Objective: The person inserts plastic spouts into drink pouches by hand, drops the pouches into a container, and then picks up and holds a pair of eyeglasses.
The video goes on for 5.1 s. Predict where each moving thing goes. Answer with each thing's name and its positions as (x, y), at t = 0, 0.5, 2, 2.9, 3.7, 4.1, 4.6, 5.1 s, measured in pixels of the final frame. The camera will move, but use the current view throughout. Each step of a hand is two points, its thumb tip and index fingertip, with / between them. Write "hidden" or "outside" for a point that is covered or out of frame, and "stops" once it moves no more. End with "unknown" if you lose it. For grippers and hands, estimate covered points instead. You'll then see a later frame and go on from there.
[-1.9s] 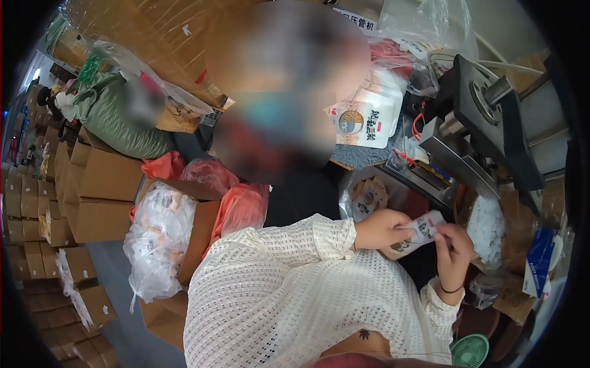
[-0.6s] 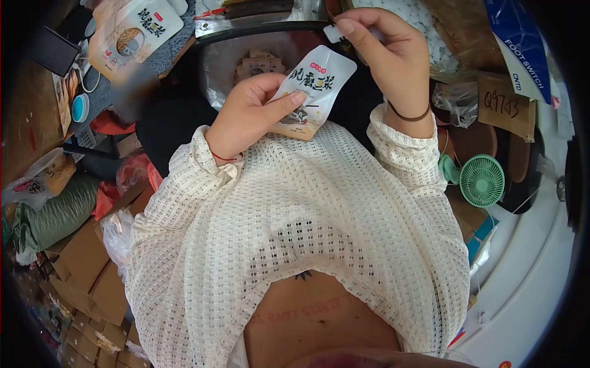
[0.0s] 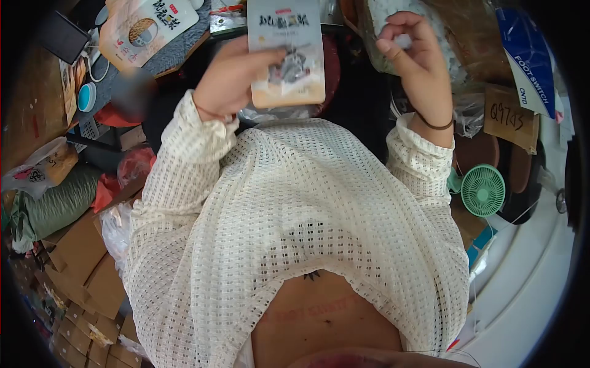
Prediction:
printed soy milk pouch: (286, 52) (279, 40) hidden hidden hidden hidden hidden hidden
printed soy milk pouch: (149, 27) (186, 48) (280, 42) hidden hidden hidden hidden hidden
printed soy milk pouch: hidden hidden (155, 27) (288, 71) (303, 85) (280, 43) (279, 50) hidden
printed soy milk pouch: hidden hidden hidden hidden hidden (155, 29) (228, 47) (305, 91)
white plastic spout: (402, 41) (373, 37) hidden hidden hidden hidden hidden hidden
white plastic spout: hidden hidden hidden (342, 34) (314, 24) hidden hidden hidden
left hand: (283, 55)/(295, 45) (194, 60)/(194, 36) (277, 25)/(286, 21) (273, 74)/(278, 63) (297, 80)/(308, 73) (254, 28)/(250, 19) (215, 58)/(217, 46) (297, 84)/(306, 82)
right hand: (385, 39)/(385, 22) (358, 47)/(359, 37) (388, 31)/(393, 14) (348, 26)/(352, 16) (392, 16)/(393, 3) (386, 27)/(389, 12) (315, 41)/(311, 31) (323, 30)/(323, 30)

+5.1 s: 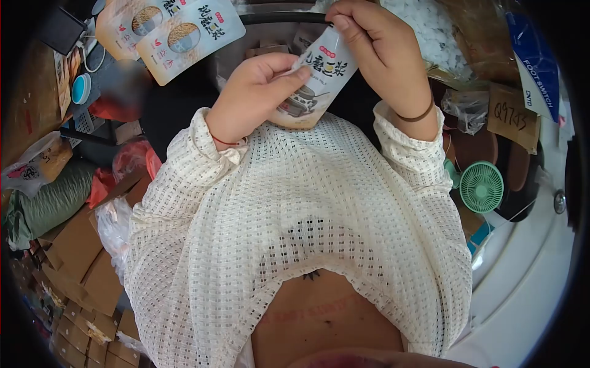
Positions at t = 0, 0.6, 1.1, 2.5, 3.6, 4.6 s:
printed soy milk pouch: (315, 81) (289, 32) (288, 35) hidden hidden hidden
printed soy milk pouch: (189, 36) (189, 36) (165, 16) (328, 75) (294, 30) hidden
printed soy milk pouch: hidden hidden hidden hidden (155, 11) (296, 63)
left hand: (306, 73)/(314, 72) (283, 16)/(294, 15) (177, 43)/(179, 22) (313, 84)/(317, 77) (288, 22)/(296, 17) (294, 64)/(298, 57)
right hand: (338, 19)/(338, 19) (393, 15)/(391, 3) (414, 9)/(423, 8) (382, 26)/(371, 16) (405, 20)/(410, 10) (340, 52)/(337, 40)

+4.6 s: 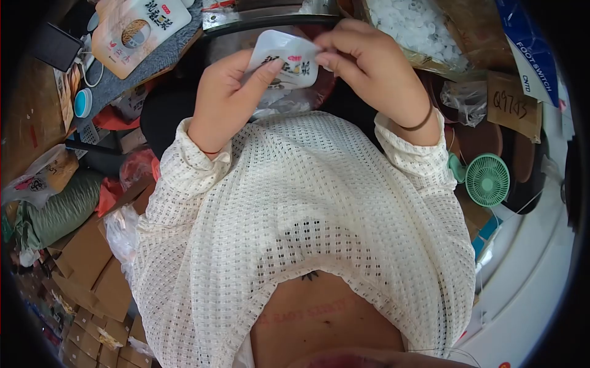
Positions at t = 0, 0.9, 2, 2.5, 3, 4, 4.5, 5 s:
printed soy milk pouch: (283, 66) (315, 83) (271, 31) (271, 31) hidden hidden hidden hidden
printed soy milk pouch: (140, 28) (140, 28) (173, 44) (187, 41) (307, 70) (287, 54) (274, 35) (273, 35)
printed soy milk pouch: hidden hidden hidden hidden (144, 28) (144, 28) (144, 28) (183, 30)
white plastic spout: (324, 57) (333, 39) hidden (273, 12) hidden hidden hidden hidden
white plastic spout: hidden hidden hidden (429, 7) (325, 31) outside hidden hidden
white plastic spout: hidden hidden hidden hidden hidden (404, 20) (365, 38) hidden
left hand: (279, 68)/(284, 61) (310, 72)/(316, 73) (187, 60)/(186, 32) (185, 53)/(189, 42) (293, 81)/(298, 75) (287, 47)/(300, 43) (272, 21)/(283, 19) (180, 57)/(179, 39)
right hand: (323, 52)/(320, 41) (338, 22)/(334, 13) (419, 17)/(421, 5) (426, 7)/outside (325, 26)/(327, 20) (422, 19)/(402, 2) (361, 42)/(351, 26) (359, 35)/(355, 21)

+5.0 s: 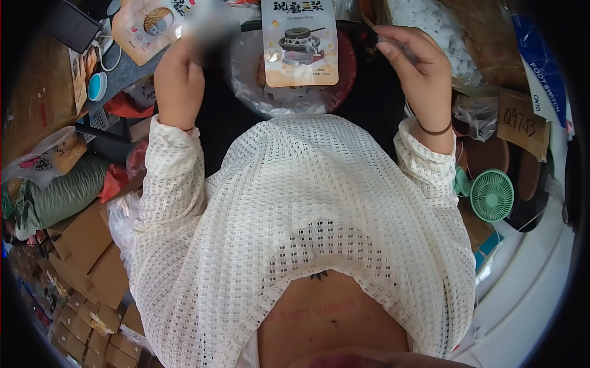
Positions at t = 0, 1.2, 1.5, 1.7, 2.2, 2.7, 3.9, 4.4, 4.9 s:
printed soy milk pouch: (208, 22) (301, 35) (301, 35) (301, 35) hidden hidden hidden hidden hidden
printed soy milk pouch: hidden (154, 18) (173, 9) (222, 33) (274, 54) (325, 68) (299, 34) hidden hidden
printed soy milk pouch: hidden hidden hidden (166, 15) (166, 15) (166, 15) (212, 30) (300, 55) (333, 87)
white plastic spout: hidden hidden (407, 54) (392, 59) (453, 26) (351, 42) hidden hidden hidden
left hand: (203, 48)/(203, 30) (294, 24)/(306, 21) (207, 32)/(190, 7) (206, 48)/(207, 26) (270, 55)/(276, 51) (314, 84)/(317, 73) (196, 48)/(199, 24) (291, 65)/(293, 62) (331, 87)/(342, 82)
right hand: (382, 44)/(380, 30) (386, 45)/(379, 35) (397, 49)/(390, 38) (377, 56)/(376, 53) (452, 29)/(456, 19) (362, 37)/(354, 32) (407, 24)/(412, 10) (419, 23)/(422, 11) (382, 24)/(372, 13)

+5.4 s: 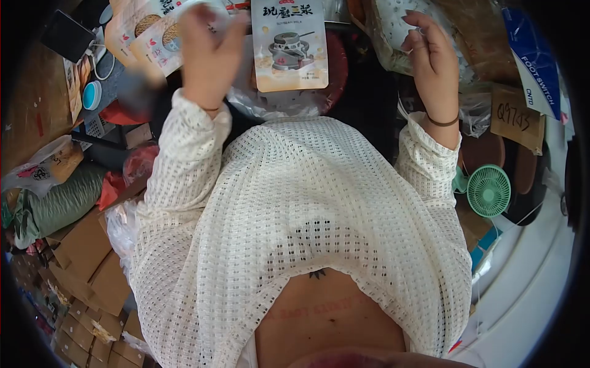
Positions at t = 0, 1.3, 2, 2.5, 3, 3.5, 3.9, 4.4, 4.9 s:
printed soy milk pouch: (173, 39) (288, 42) (296, 57) hidden hidden hidden hidden hidden hidden
printed soy milk pouch: hidden (184, 43) (276, 50) (323, 74) (323, 78) (325, 95) (290, 42) (290, 41) hidden
printed soy milk pouch: hidden hidden (157, 24) (157, 24) (157, 24) (157, 24) (157, 24) (198, 34) (321, 80)
white plastic spout: hidden (356, 42) (308, 28) (336, 27) (356, 50) (339, 33) hidden hidden hidden
left hand: (240, 20)/(211, 4) (286, 25)/(294, 23) (270, 68)/(272, 56) (311, 73)/(321, 69) (310, 74)/(310, 75) (323, 87)/(332, 83) (284, 27)/(289, 22) (197, 59)/(196, 38) (311, 84)/(317, 83)
right hand: (414, 32)/(405, 19) (351, 50)/(339, 30) (321, 36)/(309, 22) (347, 26)/(346, 23) (358, 49)/(352, 41) (390, 18)/outside (405, 20)/(399, 6) (431, 17)/(434, 11) (348, 26)/(344, 24)

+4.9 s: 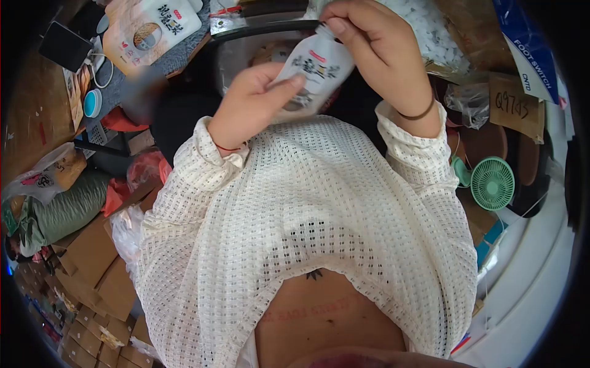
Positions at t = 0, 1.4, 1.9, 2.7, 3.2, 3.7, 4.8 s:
printed soy milk pouch: (311, 76) (276, 48) hidden hidden hidden hidden hidden
printed soy milk pouch: (152, 31) (232, 50) (309, 83) (283, 44) (278, 43) (278, 43) hidden
printed soy milk pouch: hidden (154, 33) (154, 33) (154, 33) (202, 50) (206, 64) (319, 96)
left hand: (303, 82)/(310, 81) (219, 57)/(222, 47) (308, 76)/(318, 79) (282, 39)/(292, 32) (196, 64)/(198, 37) (195, 70)/(206, 49) (318, 94)/(325, 93)
right hand: (334, 22)/(330, 20) (308, 48)/(304, 41) (317, 33)/(317, 29) (392, 23)/(396, 5) (419, 17)/(425, 5) (369, 35)/(367, 25) (343, 38)/(337, 30)

